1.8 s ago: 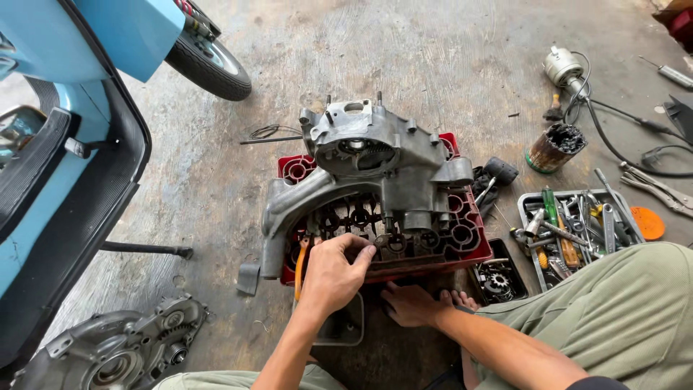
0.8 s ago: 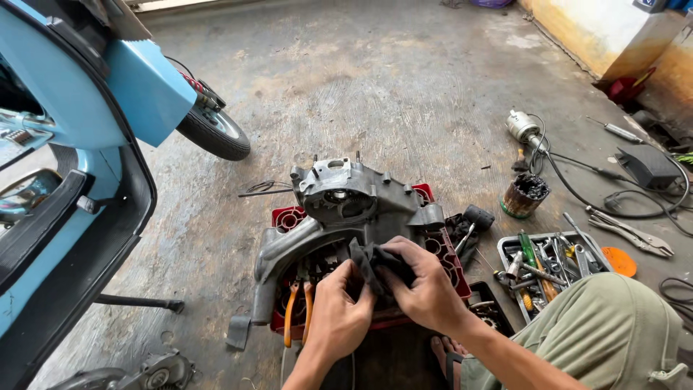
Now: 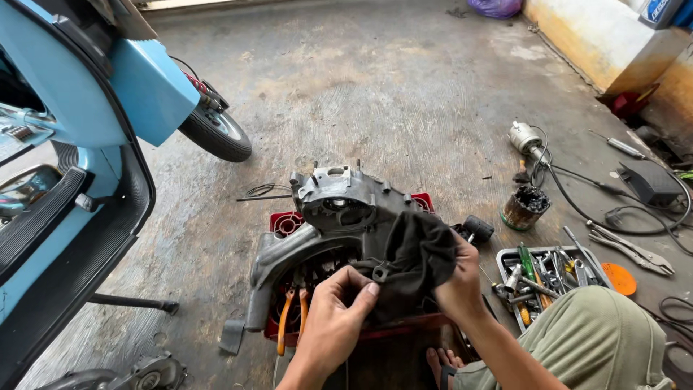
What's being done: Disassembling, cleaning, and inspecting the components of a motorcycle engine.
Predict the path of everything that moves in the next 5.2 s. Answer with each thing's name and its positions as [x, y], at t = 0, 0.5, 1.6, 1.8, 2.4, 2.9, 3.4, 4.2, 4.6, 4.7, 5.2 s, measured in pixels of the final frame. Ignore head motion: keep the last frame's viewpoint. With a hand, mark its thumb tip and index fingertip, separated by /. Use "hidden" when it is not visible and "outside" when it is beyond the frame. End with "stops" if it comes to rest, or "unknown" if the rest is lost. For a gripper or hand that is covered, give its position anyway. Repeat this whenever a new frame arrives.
black cloth rag: [414, 260] [393, 279] [389, 281] [389, 281] [385, 292] [395, 265] [379, 271] [384, 273] [406, 264] [403, 268] [391, 262]
small metal tab washer: [380, 273] [380, 289] hidden hidden hidden [368, 265] [370, 266] [372, 263] [376, 268] [379, 269] [377, 276]
left hand: [377, 284]/[372, 298] [375, 280]/[370, 291] [377, 280]/[376, 254] [376, 283]/[377, 258] [375, 286]/[379, 259] [361, 269]/[360, 269] [366, 272]/[361, 273] [365, 272]/[361, 271] [366, 281]/[366, 276] [369, 281]/[368, 278] [375, 284]/[375, 277]
right hand: [405, 261]/[405, 254] [401, 262]/[390, 267] [388, 262]/[390, 281] [388, 262]/[378, 274] [393, 277]/[373, 277] [417, 250]/[394, 246] [383, 262]/[385, 280] [389, 260]/[380, 260] [427, 252]/[408, 240] [425, 256]/[405, 246] [397, 273]/[386, 266]

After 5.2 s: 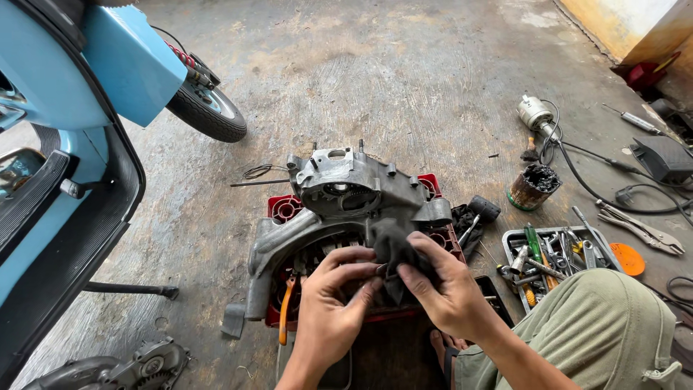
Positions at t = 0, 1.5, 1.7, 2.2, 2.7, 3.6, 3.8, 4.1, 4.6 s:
black cloth rag: [396, 255] [397, 265] [401, 264] [379, 255] [403, 260] [410, 301] [410, 303] [409, 311] [406, 313]
small metal tab washer: [381, 270] hidden [377, 263] [366, 265] [374, 267] [385, 272] [384, 273] [384, 276] [384, 280]
left hand: [379, 278]/[379, 270] [383, 280]/[386, 280] [372, 270]/[378, 266] [369, 271]/[372, 268] [374, 276]/[375, 273] [341, 269]/[367, 275] [373, 286]/[375, 276] [370, 286]/[374, 285] [370, 288]/[372, 291]
right hand: [402, 267]/[390, 259] [393, 267]/[388, 268] [412, 250]/[399, 256] [378, 271]/[378, 263] [427, 236]/[416, 226] [400, 270]/[402, 271] [402, 270]/[405, 274] [403, 276]/[396, 277] [403, 284]/[395, 278]

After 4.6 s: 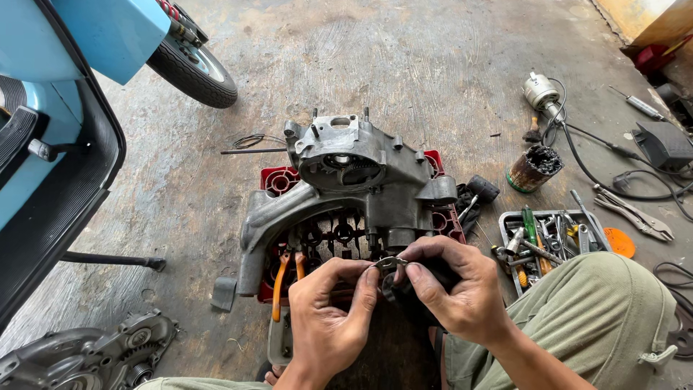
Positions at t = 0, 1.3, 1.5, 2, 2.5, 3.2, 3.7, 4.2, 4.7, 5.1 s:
black cloth rag: [412, 298] [435, 208] [445, 214] [453, 243] [455, 253] [395, 236] [380, 250] [400, 230] [347, 274] [396, 283]
small metal tab washer: [389, 263] [374, 204] [375, 206] [382, 209] [409, 199] [414, 239] [408, 259] [398, 251] [446, 250] [425, 238]
left hand: [373, 271]/[375, 275] [365, 205]/[364, 201] [362, 203]/[363, 202] [333, 205]/[340, 203] [399, 246]/[409, 237] [370, 247]/[367, 260] [347, 241]/[352, 268] [385, 254]/[391, 251] [310, 237]/[317, 246] [402, 257]/[399, 259]
right hand: [409, 267]/[400, 261] [386, 209]/[387, 205] [387, 211]/[387, 208] [387, 210]/[387, 206] [413, 202]/[415, 203] [426, 239]/[422, 230] [419, 267]/[418, 256] [403, 260]/[409, 268] [453, 241]/[454, 246] [442, 239]/[440, 247]

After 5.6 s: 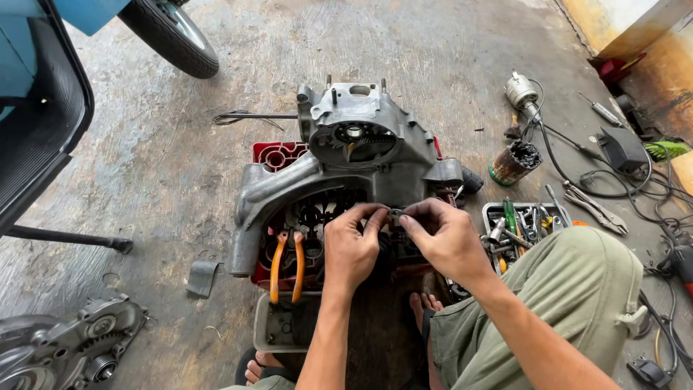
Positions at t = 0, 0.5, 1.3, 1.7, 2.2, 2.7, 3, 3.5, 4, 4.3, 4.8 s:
small metal tab washer: [394, 213] [379, 182] [379, 172] stops
left hand: [384, 208]/[390, 209] [368, 183]/[369, 180] [369, 174]/[368, 173] [369, 174]/[368, 174] [370, 177]/[368, 176] [368, 177]/[367, 175] [368, 176]/[368, 174] [370, 177]/[367, 175] [367, 175]/[365, 174] [370, 176]/[366, 177] [364, 181]/[363, 176]
right hand: [404, 221]/[402, 216] [389, 183]/[394, 181] [387, 176]/[394, 176] [386, 175]/[395, 177] [388, 175]/[396, 176] [388, 174]/[394, 177] [389, 176]/[396, 176] [389, 174]/[395, 175] [385, 171]/[393, 175] [387, 172]/[397, 170] [388, 171]/[396, 169]

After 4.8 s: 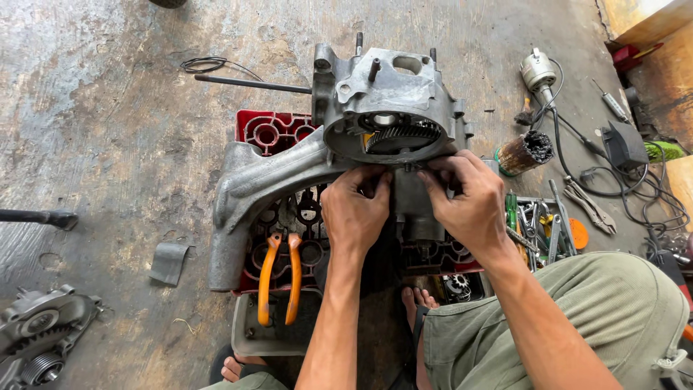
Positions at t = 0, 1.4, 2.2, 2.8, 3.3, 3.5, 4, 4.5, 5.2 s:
black cloth rag: [379, 263] [405, 274] [653, 327] [68, 374] outside [310, 357] [320, 343] [361, 256] [368, 254]
translucent plastic parts tub: [275, 324] [275, 324] [275, 324] [274, 310] [346, 340] [368, 343] [407, 310] [446, 310] [381, 304]
dark rubber bellows boot: hidden hidden hidden [297, 316] [374, 334] [410, 344] [470, 315] [515, 313] [538, 221]
left hand: [384, 177]/[382, 169] [357, 163]/[392, 198] [677, 273]/[639, 199] [18, 311]/[22, 308] [193, 366]/[195, 347] [365, 379]/[317, 340] [330, 290]/[329, 256] [364, 232]/[336, 192] [378, 324]/[363, 262]
right hand: [419, 170]/[430, 168] outside [611, 259]/[653, 262] [303, 325]/[324, 288] [402, 328]/[383, 302] [447, 336]/[428, 309] [514, 315]/[505, 290] [561, 320]/[554, 294] [642, 232]/[668, 216]

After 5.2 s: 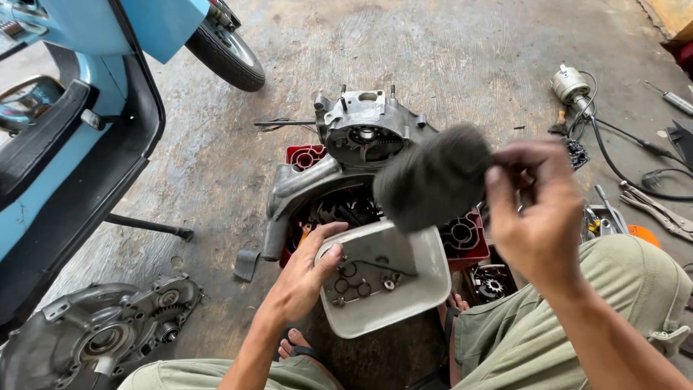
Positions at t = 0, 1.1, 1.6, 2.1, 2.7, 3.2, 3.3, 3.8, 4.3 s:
translucent plastic parts tub: [383, 277] [252, 233] [310, 253] [336, 263] [346, 273] [356, 274] stops
dark rubber bellows boot: [433, 179] [352, 215] [344, 212] [332, 208] stops
left hand: [338, 247]/[348, 227] [170, 227]/[201, 212] [236, 236]/[261, 213] [274, 238]/[295, 219] [294, 239]/[311, 227] [310, 240]/[322, 232] stops
right hand: [489, 174]/[499, 162] [351, 251]/[357, 235] [381, 266]/[387, 233] [416, 244]/[408, 227] [387, 263]/[391, 270] [381, 250]/[379, 256] [384, 256]/[380, 263] [391, 262]/[404, 275] [389, 258]/[398, 272]

